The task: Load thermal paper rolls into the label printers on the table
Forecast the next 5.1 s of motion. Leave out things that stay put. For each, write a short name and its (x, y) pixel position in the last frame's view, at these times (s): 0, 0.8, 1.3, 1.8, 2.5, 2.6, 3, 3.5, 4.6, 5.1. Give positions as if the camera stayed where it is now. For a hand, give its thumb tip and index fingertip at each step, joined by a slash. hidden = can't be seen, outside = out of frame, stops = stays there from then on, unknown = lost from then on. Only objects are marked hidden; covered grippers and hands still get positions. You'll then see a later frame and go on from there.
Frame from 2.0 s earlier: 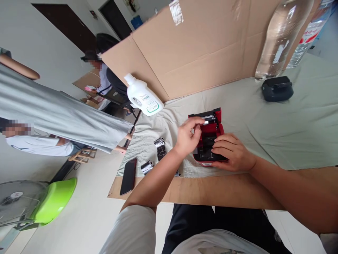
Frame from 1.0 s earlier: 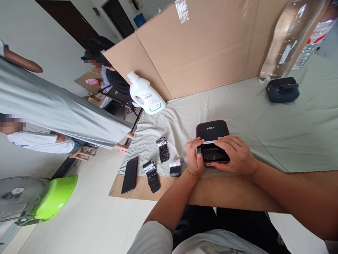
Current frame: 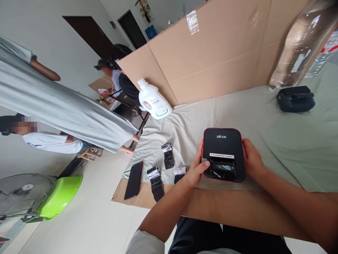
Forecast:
red and black label printer: (223, 154) (168, 117) stops
small dark portable printer: (296, 99) (296, 99) (296, 99) (294, 99) (218, 138) (209, 146) (216, 149) (222, 147) (221, 156) (221, 156)
left hand: (208, 161)/(206, 144) (158, 115)/(160, 116) (205, 134)/(205, 132) (219, 152)/(220, 150) (203, 140)/(208, 137) unknown
right hand: (239, 144)/(233, 142) (221, 161)/(217, 154) (218, 165)/(216, 159) (266, 100)/(280, 94) (218, 151)/(220, 133) (209, 161)/(210, 145) (214, 151)/(223, 131) (220, 146)/(225, 131) (228, 137)/(233, 148) (226, 141)/(232, 148)

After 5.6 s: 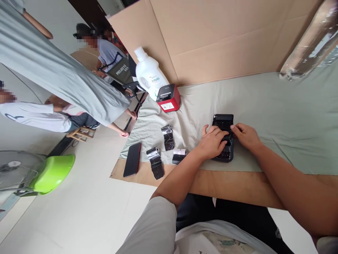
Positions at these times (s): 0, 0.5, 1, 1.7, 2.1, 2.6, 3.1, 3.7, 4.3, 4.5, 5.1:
small white paper roll with black tail: (179, 155) (179, 155) (179, 155) (224, 139) (224, 141) (223, 141) hidden hidden hidden hidden hidden
black printed paper roll: (225, 143) (203, 144) (161, 161) (164, 160) stops
left hand: (225, 142)/(230, 137) (207, 141)/(203, 133) (166, 153)/(167, 147) (219, 141)/(225, 137) (222, 138)/(224, 139) (214, 138)/(211, 131) (224, 147)/(222, 141) (223, 142)/(222, 144) (223, 141)/(223, 145) (224, 145)/(224, 143) (215, 143)/(225, 141)
right hand: (230, 125)/(234, 134) (230, 125)/(234, 134) (230, 126)/(234, 134) (230, 126)/(232, 134) (230, 126)/(232, 133) (239, 120)/(228, 126) (225, 132)/(224, 130) (224, 137)/(220, 129) (229, 146)/(219, 131) stops

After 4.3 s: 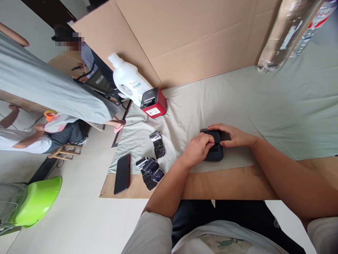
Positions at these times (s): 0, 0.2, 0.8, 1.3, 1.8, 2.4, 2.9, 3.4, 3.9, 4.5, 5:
small dark portable printer: (213, 145) (213, 145) (213, 145) (212, 146) (212, 144) (210, 148) (207, 140) (220, 113) (280, 82) stops
left hand: (211, 142)/(212, 145) (213, 145)/(213, 143) (204, 144)/(213, 141) (208, 144)/(211, 143) (215, 156)/(214, 154) (211, 147)/(206, 133) (206, 135)/(200, 128) (201, 126)/(198, 128) (211, 145)/(213, 140) (188, 124)/(189, 120) (162, 99)/(150, 100)
right hand: (218, 145)/(207, 131) (218, 144)/(207, 131) (217, 145)/(207, 130) (217, 143)/(207, 130) (212, 139)/(209, 128) (211, 147)/(208, 129) (211, 135)/(207, 129) (224, 115)/(222, 114) (282, 88)/(290, 85) (206, 140)/(204, 140) (206, 137)/(205, 139)

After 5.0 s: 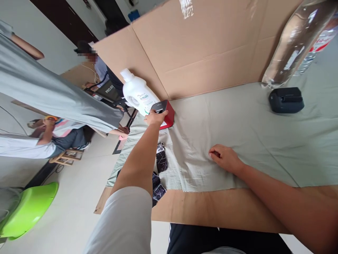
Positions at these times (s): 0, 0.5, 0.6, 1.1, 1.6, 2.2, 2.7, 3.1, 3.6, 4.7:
red and black label printer: (164, 114) (227, 145) (228, 148) (218, 146) (216, 146) (217, 146) (217, 142) (219, 145) stops
black printed paper roll: hidden hidden hidden hidden hidden hidden (219, 148) (221, 145) (208, 145) (142, 163)
left hand: (168, 111)/(155, 112) (239, 174)/(215, 145) (242, 179)/(219, 151) (225, 170)/(212, 152) (199, 154)/(199, 131) (202, 153)/(205, 129) (204, 129)/(200, 123) (215, 146)/(219, 145) (206, 148)/(207, 137) (168, 151)/(170, 142)

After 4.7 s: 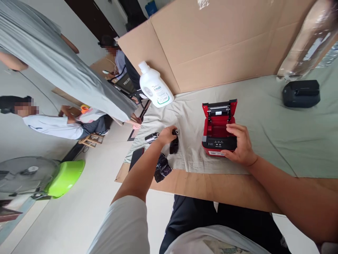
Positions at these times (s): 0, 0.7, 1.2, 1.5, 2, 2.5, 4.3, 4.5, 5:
red and black label printer: (219, 130) (219, 130) (219, 129) (219, 129) (219, 132) (219, 133) (168, 106) stops
black printed paper roll: (174, 139) (221, 135) (222, 137) (221, 136) hidden hidden hidden hidden hidden
left hand: (176, 137)/(178, 130) (221, 133)/(226, 131) (222, 133)/(222, 136) (224, 127)/(226, 126) (205, 132)/(209, 121) (211, 143)/(209, 131) (156, 103)/(159, 103) (170, 109)/(171, 108) (224, 139)/(222, 136)
right hand: (219, 151)/(227, 129) (215, 148)/(225, 131) (216, 149)/(227, 130) (215, 148)/(221, 143) (215, 149)/(224, 145) (212, 148)/(221, 131) (215, 143)/(214, 138) (215, 143)/(214, 140) (268, 101)/(283, 90)

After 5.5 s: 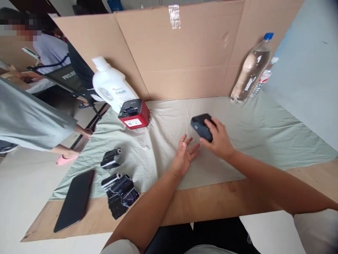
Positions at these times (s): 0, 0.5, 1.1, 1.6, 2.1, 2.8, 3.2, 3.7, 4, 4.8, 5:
small dark portable printer: (203, 127) (190, 144) (193, 145) (195, 145) (197, 156) stops
small white paper roll with black tail: hidden hidden hidden hidden (197, 155) (195, 153) (195, 154) (155, 169) (149, 181) stops
black printed paper roll: (127, 192) (127, 192) (127, 192) (127, 192) (127, 192) (127, 192) (127, 192) (127, 192) (126, 193) (196, 159) (197, 158)
left hand: (185, 141)/(188, 135) (192, 148)/(180, 133) (185, 141)/(183, 134) (186, 141)/(184, 135) (185, 143)/(188, 146) (195, 155)/(195, 149) (195, 148)/(194, 152) (156, 166)/(157, 168) (126, 182)/(129, 177) (194, 156)/(198, 148) (194, 155)/(198, 149)
right hand: (200, 139)/(204, 121) (192, 147)/(199, 129) (195, 148)/(200, 129) (199, 145)/(199, 130) (203, 136)/(210, 146) (200, 140)/(203, 147) (199, 141)/(202, 147) (198, 140)/(202, 146) (198, 140)/(202, 146) (199, 141)/(199, 143) (199, 140)/(198, 142)

